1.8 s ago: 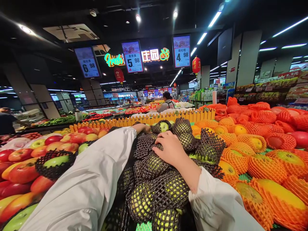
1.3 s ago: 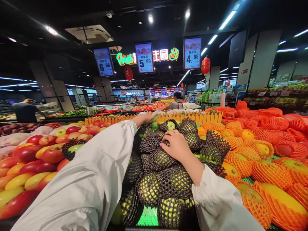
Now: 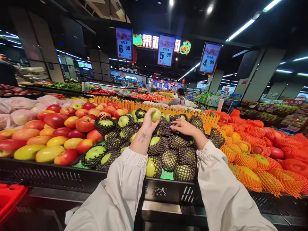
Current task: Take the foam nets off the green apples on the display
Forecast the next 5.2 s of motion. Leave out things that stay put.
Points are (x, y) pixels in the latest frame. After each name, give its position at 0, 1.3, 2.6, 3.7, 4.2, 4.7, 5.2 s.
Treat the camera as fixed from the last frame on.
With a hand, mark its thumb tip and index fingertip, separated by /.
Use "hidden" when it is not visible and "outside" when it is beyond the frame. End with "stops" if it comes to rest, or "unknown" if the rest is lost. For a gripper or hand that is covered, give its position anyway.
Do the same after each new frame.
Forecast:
green apple: (155, 115) (164, 113) (164, 114) (175, 122) (166, 119) (168, 120) (171, 121)
black foam net: (177, 125) (177, 117) (175, 118) (176, 115) (177, 119) stops
left hand: (155, 110)/(154, 111) (164, 106)/(166, 110) (160, 104)/(164, 113) (177, 118)/(174, 116) (176, 121)/(165, 117) (173, 131)/(165, 116) (173, 132)/(170, 115)
right hand: (171, 128)/(174, 134) (178, 119)/(181, 121) (183, 125)/(176, 125) (172, 126)/(173, 116) (178, 121)/(178, 119) (174, 123)/(175, 115) (179, 118)/(178, 120)

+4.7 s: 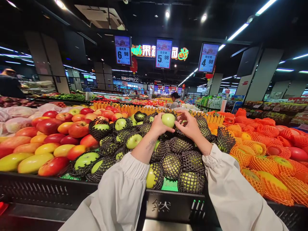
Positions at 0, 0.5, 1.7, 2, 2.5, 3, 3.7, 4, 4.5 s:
green apple: (168, 121) (171, 121) (167, 114) (164, 113) (168, 115) (172, 121) (174, 128) stops
black foam net: (179, 119) (179, 120) (173, 108) (168, 109) (171, 111) (175, 120) (176, 127) stops
left hand: (174, 132)/(166, 116) (175, 133)/(170, 115) (179, 116)/(165, 111) (176, 115)/(159, 110) (180, 120)/(163, 110) (180, 131)/(167, 116) (183, 144)/(170, 116) (182, 140)/(171, 116) (180, 139)/(169, 116)
right hand: (176, 122)/(176, 114) (181, 117)/(179, 119) (176, 122)/(177, 126) (170, 128)/(173, 133) (179, 119)/(180, 120) (180, 114)/(182, 122) (174, 123)/(173, 121) (174, 121)/(174, 113) (170, 128)/(169, 123)

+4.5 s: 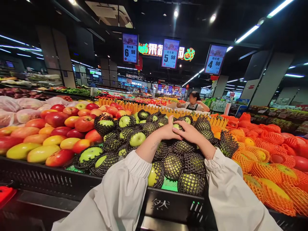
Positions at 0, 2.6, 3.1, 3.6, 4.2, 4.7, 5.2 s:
right hand: (173, 129)/(172, 124) (199, 117)/(187, 123) (191, 121)/(185, 123) (190, 124)/(186, 118) (183, 128)/(182, 114) (193, 123)/(199, 128) (206, 117)/(207, 119)

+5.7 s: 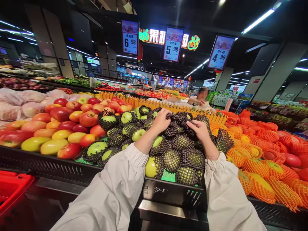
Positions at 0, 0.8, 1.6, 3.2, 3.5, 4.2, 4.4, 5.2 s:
bunch of black foam nets: (177, 123) (164, 114) (154, 116) stops
black foam net: hidden (199, 122) (207, 113) (208, 115) (207, 113) (206, 113) (206, 112) (190, 119)
green apple: hidden hidden hidden hidden hidden hidden (138, 93) (179, 117)
left hand: (168, 120)/(172, 116) (161, 114)/(158, 109) (154, 106)/(153, 107) unknown
right hand: (187, 123)/(190, 128) (212, 115)/(209, 124) (207, 117)/(207, 111) (204, 117)/(207, 112) (204, 118)/(207, 112) (202, 117)/(205, 111) (199, 118)/(204, 110) (188, 127)/(191, 116)

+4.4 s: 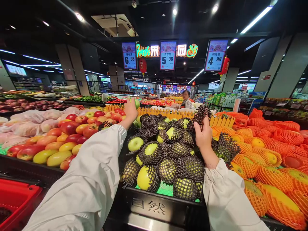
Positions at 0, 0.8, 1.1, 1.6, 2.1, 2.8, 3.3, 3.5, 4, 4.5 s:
black foam net: (202, 116) (164, 122) (154, 126) (153, 125) (149, 124) (157, 126) (146, 130) (135, 132) (135, 136) (128, 133)
green apple: (136, 103) (166, 122) (164, 129) (165, 128) (165, 128) (171, 129) (168, 132) (164, 135) (162, 138) (158, 135)
left hand: (136, 110)/(135, 99) (171, 132)/(177, 116) (172, 135)/(181, 118) (172, 135)/(180, 119) (174, 135)/(179, 119) (172, 133)/(180, 120) (170, 131)/(177, 125) (172, 128)/(172, 127) (172, 130)/(174, 126) (174, 143)/(173, 123)
right hand: (195, 123)/(201, 114) (183, 133)/(186, 121) (181, 135)/(183, 122) (181, 133)/(186, 121) (174, 140)/(186, 114) (173, 139)/(192, 110) (173, 142)/(179, 123) (171, 145)/(177, 118) (172, 146)/(173, 127) (170, 144)/(174, 123)

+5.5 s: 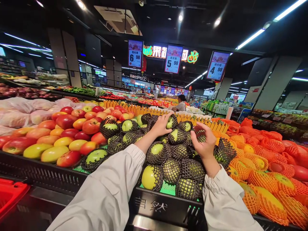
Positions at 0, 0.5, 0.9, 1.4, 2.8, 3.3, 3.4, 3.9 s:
bunch of black foam nets: (153, 123) (153, 122) (154, 123) (177, 124) (177, 134) (227, 125) (225, 124) (222, 125)
left hand: (170, 129)/(173, 114) (170, 128)/(170, 126) (159, 128)/(154, 124) (169, 120)/(174, 115) (171, 127)/(173, 128) (141, 103)/(141, 106) (141, 111)/(137, 112) (133, 128)/(130, 123)
right hand: (192, 132)/(195, 123) (191, 133)/(195, 124) (192, 132)/(194, 124) (179, 137)/(183, 125) (194, 129)/(188, 132) (217, 133)/(220, 125) (215, 132)/(216, 125) (210, 132)/(214, 124)

